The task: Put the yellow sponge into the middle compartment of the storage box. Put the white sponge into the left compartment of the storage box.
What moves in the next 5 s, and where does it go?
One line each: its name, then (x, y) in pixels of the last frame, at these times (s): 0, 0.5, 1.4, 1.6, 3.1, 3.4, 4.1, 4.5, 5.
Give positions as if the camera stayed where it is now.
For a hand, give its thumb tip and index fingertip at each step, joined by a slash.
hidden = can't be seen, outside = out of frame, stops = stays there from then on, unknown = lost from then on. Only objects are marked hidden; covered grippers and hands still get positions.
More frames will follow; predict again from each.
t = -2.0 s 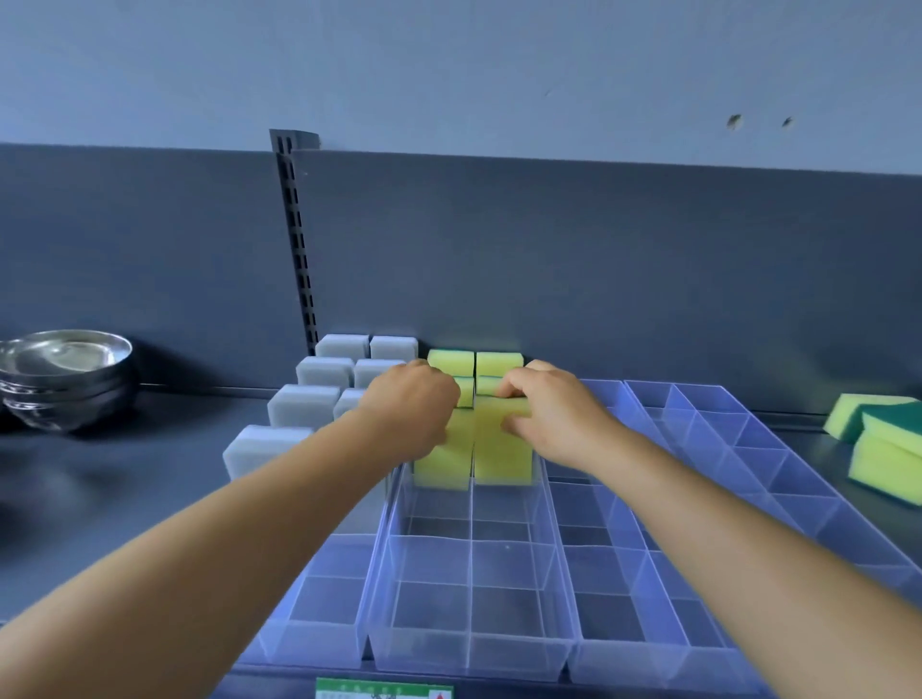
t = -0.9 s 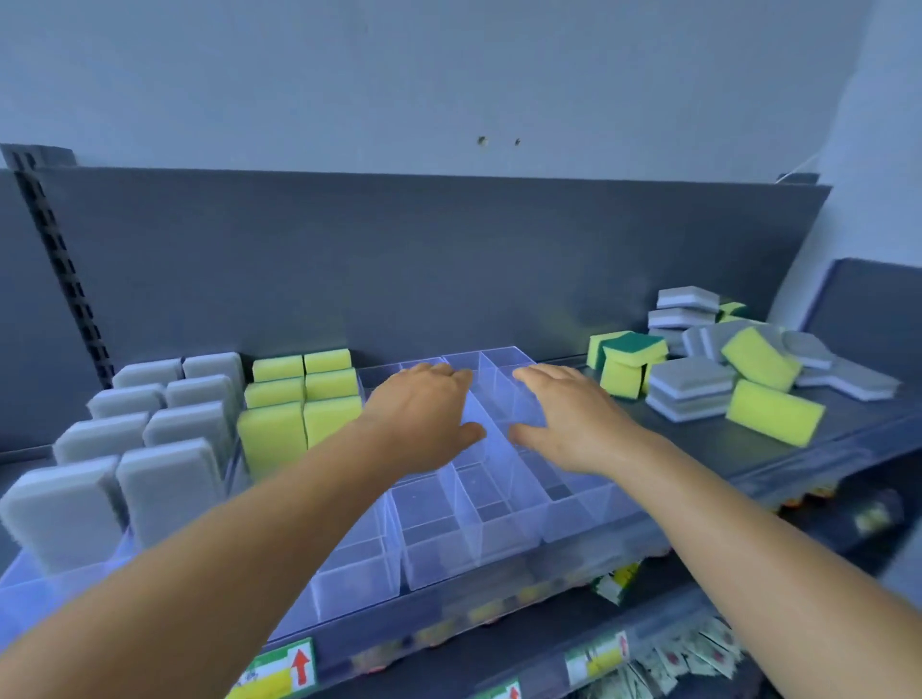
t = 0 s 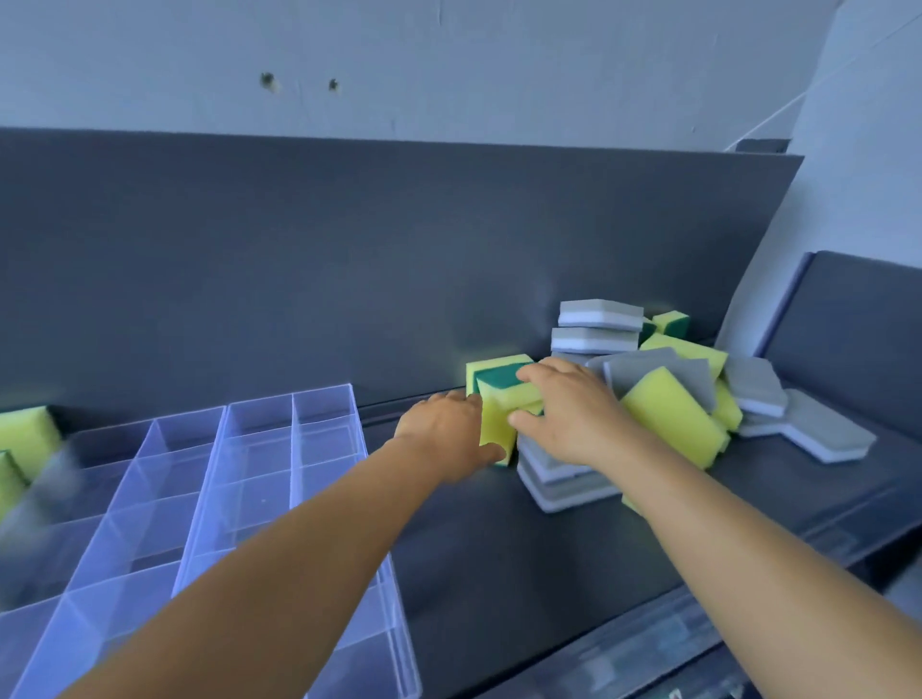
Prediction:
yellow sponge: (497, 431) (502, 434) (309, 357) (170, 383) outside outside stops
yellow sponge: (509, 388) (505, 386) (390, 355) (278, 365) outside outside stops
white sponge: (555, 458) (555, 458) (555, 458) (555, 458) (555, 458) (555, 458) (555, 458) (555, 458) (578, 438)
left hand: (501, 447)/(473, 413) (484, 438)/(474, 413) (323, 379)/(292, 396) (198, 400)/(153, 323) outside outside (153, 627)/(176, 515) (485, 532)/(478, 443) (567, 490)/(554, 432)
right hand: (509, 410)/(516, 364) (524, 393)/(520, 380) (408, 339)/(409, 348) (264, 358)/(274, 354) outside outside (232, 623)/(291, 485) (529, 528)/(549, 435) (589, 487)/(576, 435)

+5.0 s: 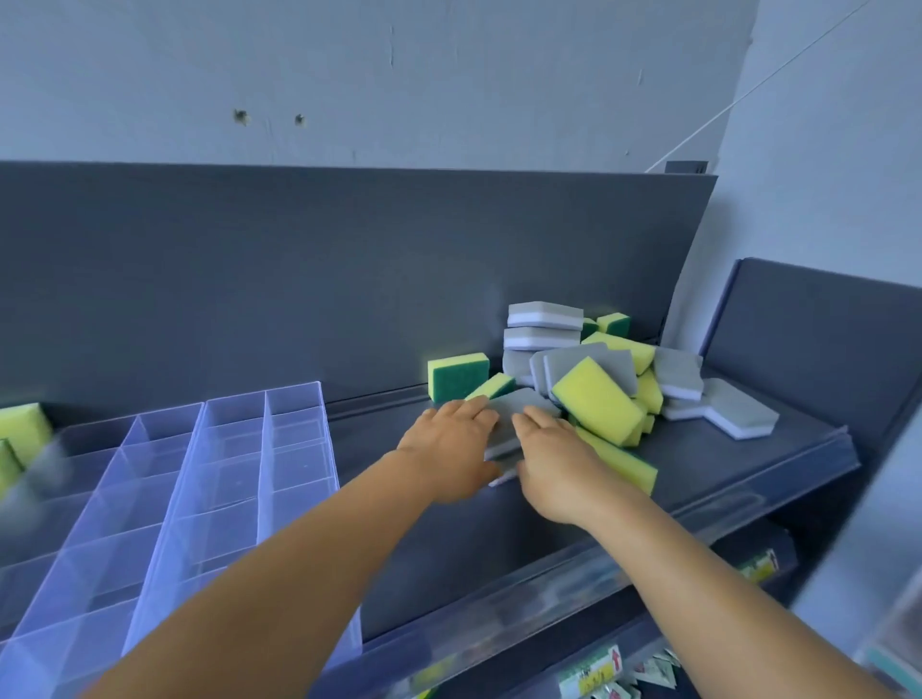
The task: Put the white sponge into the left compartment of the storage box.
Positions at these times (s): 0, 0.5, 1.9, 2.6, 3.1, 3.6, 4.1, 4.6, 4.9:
white sponge: (513, 418) (444, 433) outside hidden hidden outside hidden hidden hidden
white sponge: (507, 468) (467, 459) outside outside outside outside outside stops
left hand: (502, 462)/(495, 415) (446, 476)/(426, 386) outside unknown
right hand: (521, 459)/(514, 417) (476, 453)/(480, 409) outside outside outside outside outside outside (260, 558)/(292, 459)

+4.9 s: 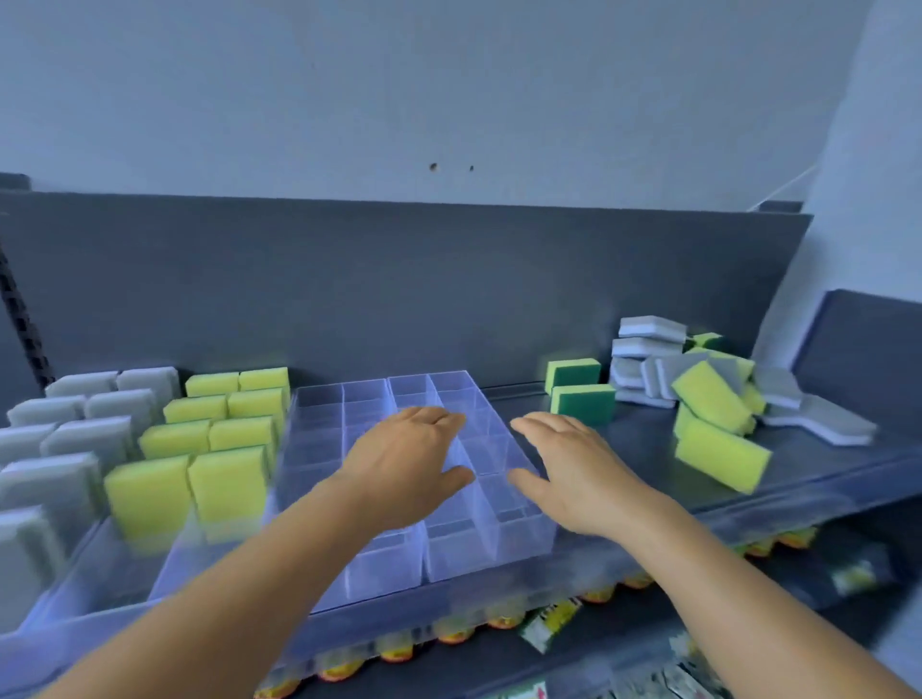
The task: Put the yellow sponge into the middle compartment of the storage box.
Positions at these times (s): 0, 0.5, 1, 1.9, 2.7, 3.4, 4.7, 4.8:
yellow sponge: (583, 404) (583, 404) (575, 402) (564, 400) (503, 391) (239, 457) (107, 565) (107, 565)
yellow sponge: (572, 375) (572, 375) (573, 375) (578, 380) (524, 388) (333, 430) (222, 537) (222, 537)
left hand: (478, 457)/(470, 400) (577, 398)/(567, 359) (547, 395)/(547, 386) (530, 380)/(544, 378) (502, 368)/(503, 347) (229, 425)/(244, 387) (173, 535)/(183, 436) (212, 521)/(221, 429)
right hand: (505, 463)/(510, 406) (608, 415)/(605, 376) (609, 377)/(591, 346) (566, 375)/(590, 370) (522, 343)/(518, 311) (322, 389)/(315, 374) (204, 527)/(225, 437) (234, 512)/(257, 421)

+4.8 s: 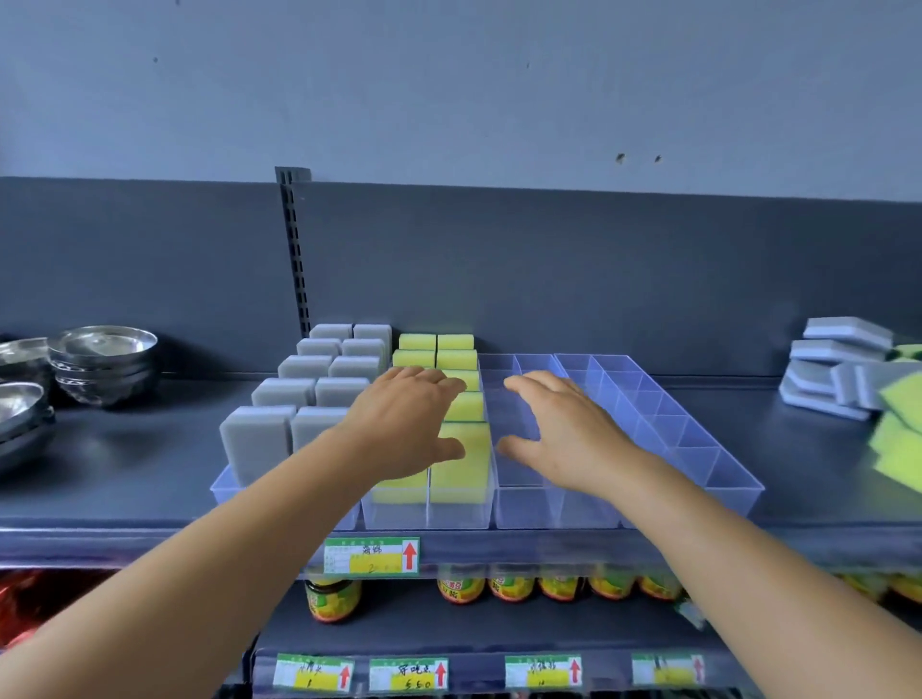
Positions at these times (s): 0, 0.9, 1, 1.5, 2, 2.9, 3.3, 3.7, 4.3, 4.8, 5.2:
yellow sponge: (906, 399) (906, 399) (906, 399) outside (856, 401) (608, 321) (535, 323) (504, 341) (502, 360) (497, 350) (497, 350)
yellow sponge: (900, 458) (900, 458) (900, 458) outside (876, 441) (670, 322) (573, 323) (543, 332) (537, 358) (543, 357) (547, 356)
left hand: (473, 438)/(471, 371) (885, 436)/(866, 379) outside/(910, 381) outside/(910, 378) (846, 398)/(831, 389) (597, 301)/(591, 294) (530, 300)/(530, 296) (503, 325)/(504, 312) (502, 342)/(504, 331) (616, 340)/(605, 322) (735, 376)/(719, 353)
right hand: (493, 433)/(501, 367) (910, 423)/(917, 371) outside outside (894, 444)/(878, 414) (687, 320)/(679, 312) (578, 326)/(577, 294) (548, 330)/(546, 306) (556, 346)/(549, 337) (624, 347)/(628, 325) (759, 361)/(745, 339)

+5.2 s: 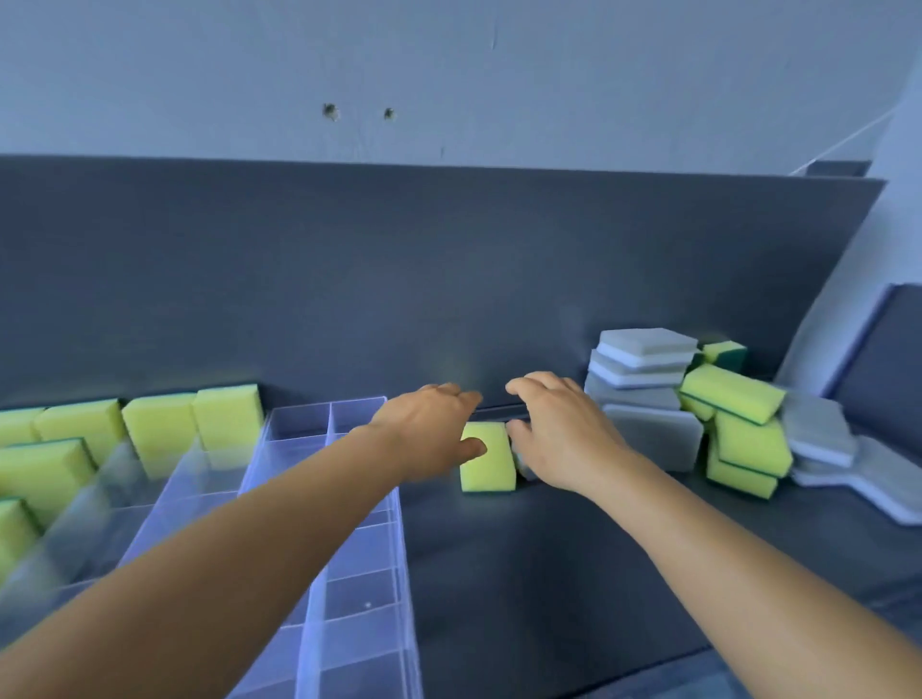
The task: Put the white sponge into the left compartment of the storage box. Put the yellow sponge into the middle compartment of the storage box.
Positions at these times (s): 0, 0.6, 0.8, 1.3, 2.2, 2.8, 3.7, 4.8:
white sponge: (572, 445) (586, 456) (596, 464) (590, 509) (318, 373) (295, 389) (309, 404) (296, 398)
white sponge: (655, 435) (632, 450) (640, 441) (651, 447) (414, 366) (362, 378) (353, 398) (358, 393)
left hand: (486, 433)/(478, 393) (583, 483)/(582, 426) (603, 509)/(588, 447) (619, 516)/(590, 458) (314, 363)/(303, 316) (277, 377)/(284, 334) (308, 396)/(308, 364) (656, 406)/(658, 344)
right hand: (513, 409)/(505, 373) (648, 448)/(636, 409) (648, 445)/(654, 412) (661, 425)/(652, 384) (421, 342)/(419, 313) (367, 356)/(360, 335) (362, 385)/(361, 365) (699, 392)/(712, 349)

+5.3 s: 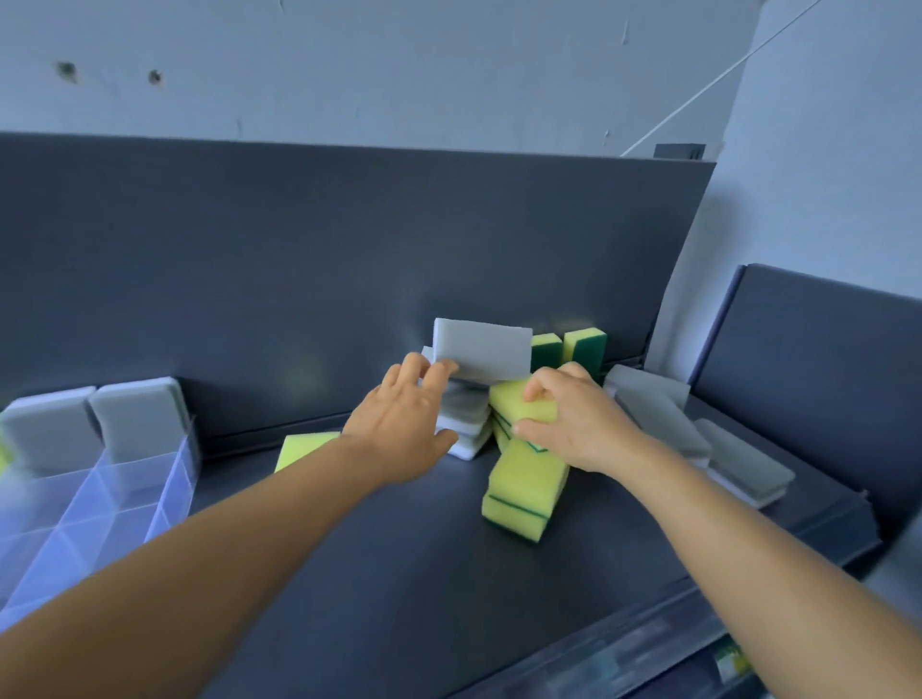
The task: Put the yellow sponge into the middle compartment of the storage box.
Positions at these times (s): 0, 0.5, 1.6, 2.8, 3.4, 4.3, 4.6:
yellow sponge: (527, 477) (463, 497) outside outside outside outside outside
yellow sponge: (521, 404) (468, 425) (74, 447) outside outside stops
yellow sponge: (305, 450) (305, 450) (305, 450) (305, 450) (305, 450) (312, 471) (359, 526)
yellow sponge: (517, 515) (517, 515) (517, 515) (517, 515) (517, 515) (389, 545) (369, 567)
white sponge: (483, 350) (428, 385) stops
left hand: (459, 420)/(455, 355) (478, 510)/(438, 432) outside/(9, 410) outside outside (311, 521)/(305, 490) (325, 541)/(351, 525)
right hand: (511, 424)/(522, 400) (457, 435)/(491, 389) (65, 408)/(90, 344) outside outside (410, 508)/(432, 476) (403, 530)/(393, 502)

